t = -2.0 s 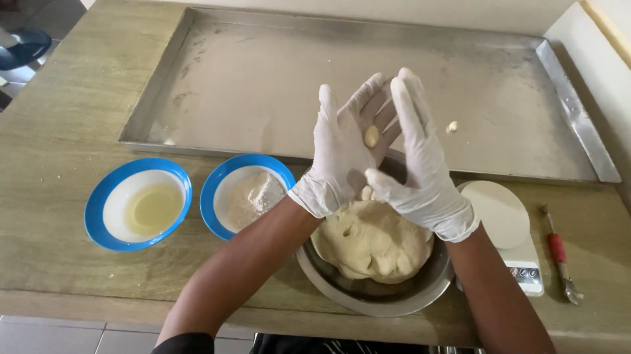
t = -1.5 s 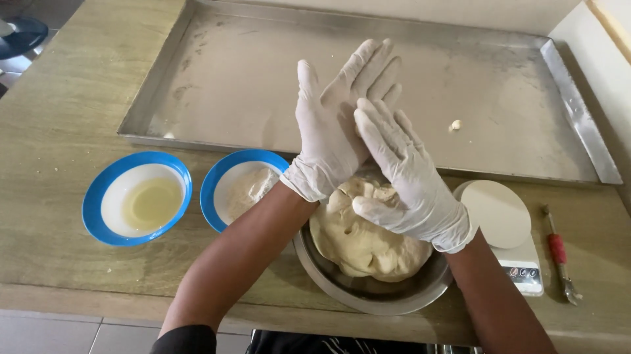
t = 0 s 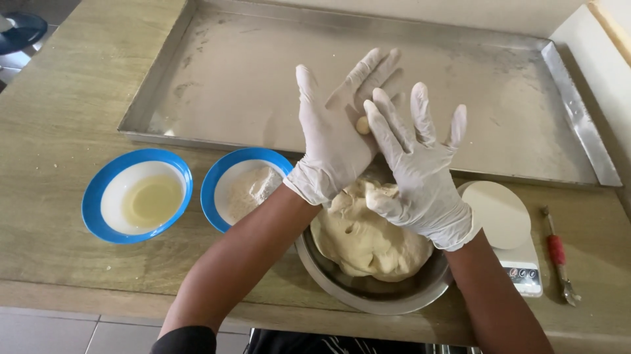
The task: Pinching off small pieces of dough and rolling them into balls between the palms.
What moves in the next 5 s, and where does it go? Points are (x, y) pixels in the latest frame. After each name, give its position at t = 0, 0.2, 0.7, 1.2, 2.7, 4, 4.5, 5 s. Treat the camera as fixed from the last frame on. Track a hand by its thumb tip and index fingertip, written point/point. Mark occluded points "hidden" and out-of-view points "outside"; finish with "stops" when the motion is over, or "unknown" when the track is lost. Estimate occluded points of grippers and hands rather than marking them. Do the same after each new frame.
small dough ball: (364, 125) (352, 124) (368, 125) hidden (367, 119) hidden hidden (362, 138)
left hand: (296, 69)/(381, 53) (284, 59)/(368, 39) (313, 73)/(396, 60) (294, 62)/(376, 42) (318, 73)/(392, 69) (299, 70)/(380, 56) (335, 91)/(416, 85) (305, 86)/(385, 72)
right hand: (358, 195)/(373, 107) (354, 212)/(364, 118) (358, 195)/(376, 105) (361, 225)/(354, 125) (361, 192)/(375, 101) (359, 204)/(354, 124) (351, 216)/(354, 113) (367, 146)/(365, 132)

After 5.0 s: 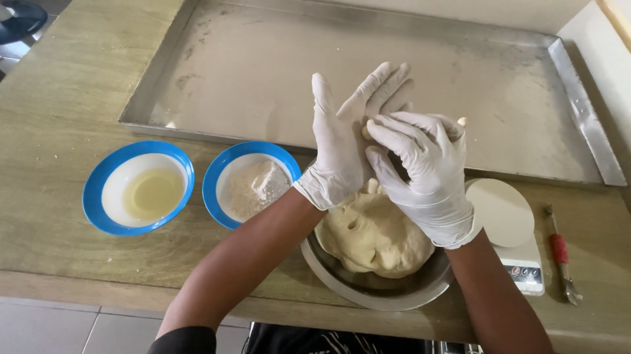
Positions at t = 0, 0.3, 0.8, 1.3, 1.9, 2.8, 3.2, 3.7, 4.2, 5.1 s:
small dough ball: (368, 132) (374, 139) (376, 139) (380, 137) (386, 134) (488, 118) (476, 122) stops
left hand: (311, 78)/(392, 65) (316, 77)/(396, 68) (316, 75)/(393, 67) (316, 78)/(391, 68) (317, 76)/(389, 67) (322, 75)/(389, 67) (324, 74)/(391, 67) (335, 74)/(398, 70) (426, 128)/(414, 155) (301, 161)/(274, 149)
right hand: (372, 140)/(371, 126) (377, 138)/(369, 115) (376, 139)/(370, 115) (379, 141)/(366, 122) (385, 136)/(378, 116) (491, 125)/(480, 108) (480, 126)/(471, 111) (479, 117)/(478, 119) (383, 184)/(404, 194) (380, 182)/(400, 195)

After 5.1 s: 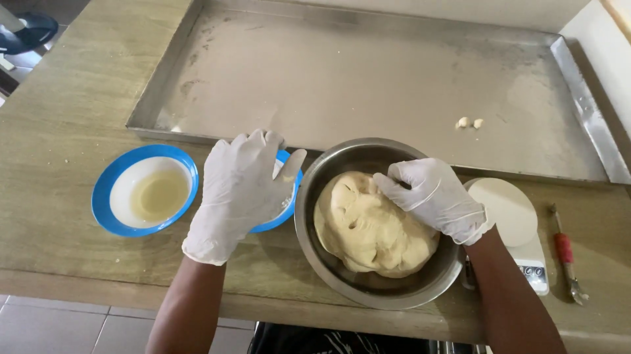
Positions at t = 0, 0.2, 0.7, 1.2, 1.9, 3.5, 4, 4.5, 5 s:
left hand: (303, 162)/(276, 151) (281, 152)/(253, 149) (180, 145)/(167, 198) (189, 144)/(172, 202) (267, 103)/(302, 138) (491, 295)/(501, 187) (490, 276)/(495, 173) (375, 144)/(446, 82) (367, 142)/(440, 71)
right hand: (381, 182)/(401, 195) (380, 181)/(402, 195) (381, 177)/(415, 187) (380, 177)/(415, 188) (407, 150)/(413, 177) (444, 141)/(445, 99) (507, 114)/(483, 72) (468, 118)/(517, 81) (268, 144)/(313, 56)

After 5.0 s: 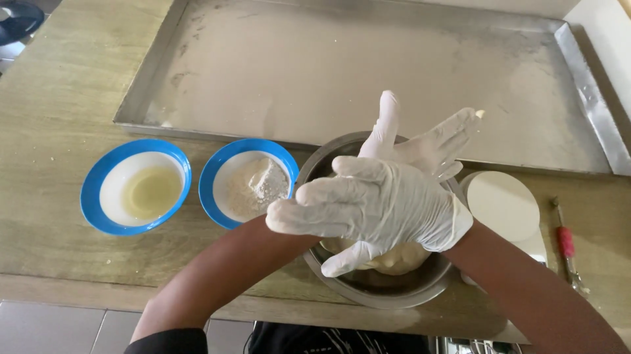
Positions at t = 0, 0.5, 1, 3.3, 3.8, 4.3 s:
left hand: (364, 137)/(441, 60) (372, 93)/(466, 114) (457, 178)/(493, 95) (456, 118)/(466, 45) (383, 102)/(410, 136) (372, 214)/(382, 153)
right hand: (260, 140)/(305, 45) (407, 178)/(431, 13) (577, 61)/(503, 3) (466, 142)/(427, 67) (456, 80)/(419, 76) (393, 194)/(383, 175)

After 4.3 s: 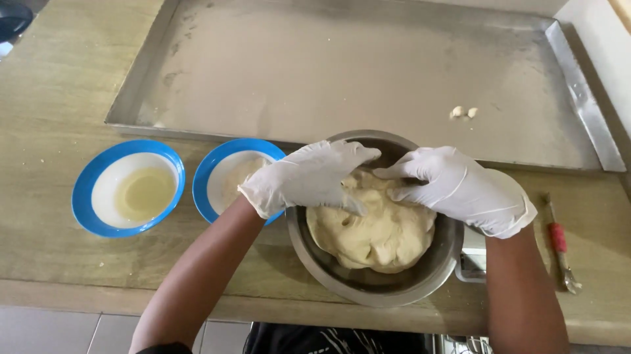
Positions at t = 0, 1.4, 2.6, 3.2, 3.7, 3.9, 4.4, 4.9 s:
small piece of dough: hidden (406, 179) (413, 176) (409, 174) (415, 172) (414, 170) (421, 168) (424, 175)
left hand: (369, 213)/(377, 152) (385, 207)/(372, 189) (384, 209)/(382, 184) stops
right hand: (389, 194)/(379, 174) (410, 181)/(391, 173) (413, 183)/(398, 177) (419, 168)/(403, 170) (408, 181)/(399, 176) (411, 175)/(405, 176) (418, 171)/(410, 166) (417, 187)/(406, 177)

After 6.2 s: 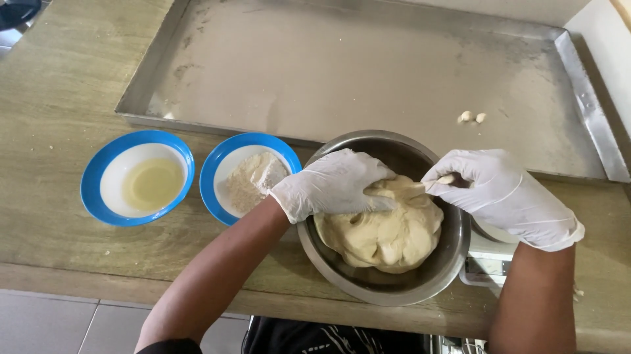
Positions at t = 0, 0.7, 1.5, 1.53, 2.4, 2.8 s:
small piece of dough: (445, 180) (479, 165) (408, 135) (408, 134) (400, 114) (445, 120)
left hand: (396, 208)/(392, 182) (396, 206)/(393, 176) (344, 61)/(419, 79) (342, 61)/(418, 76) (348, 62)/(417, 73) (421, 88)/(426, 91)
right hand: (432, 189)/(425, 189) (464, 172)/(460, 167) (395, 147)/(400, 132) (393, 146)/(402, 133) (397, 121)/(388, 103) (421, 127)/(440, 113)

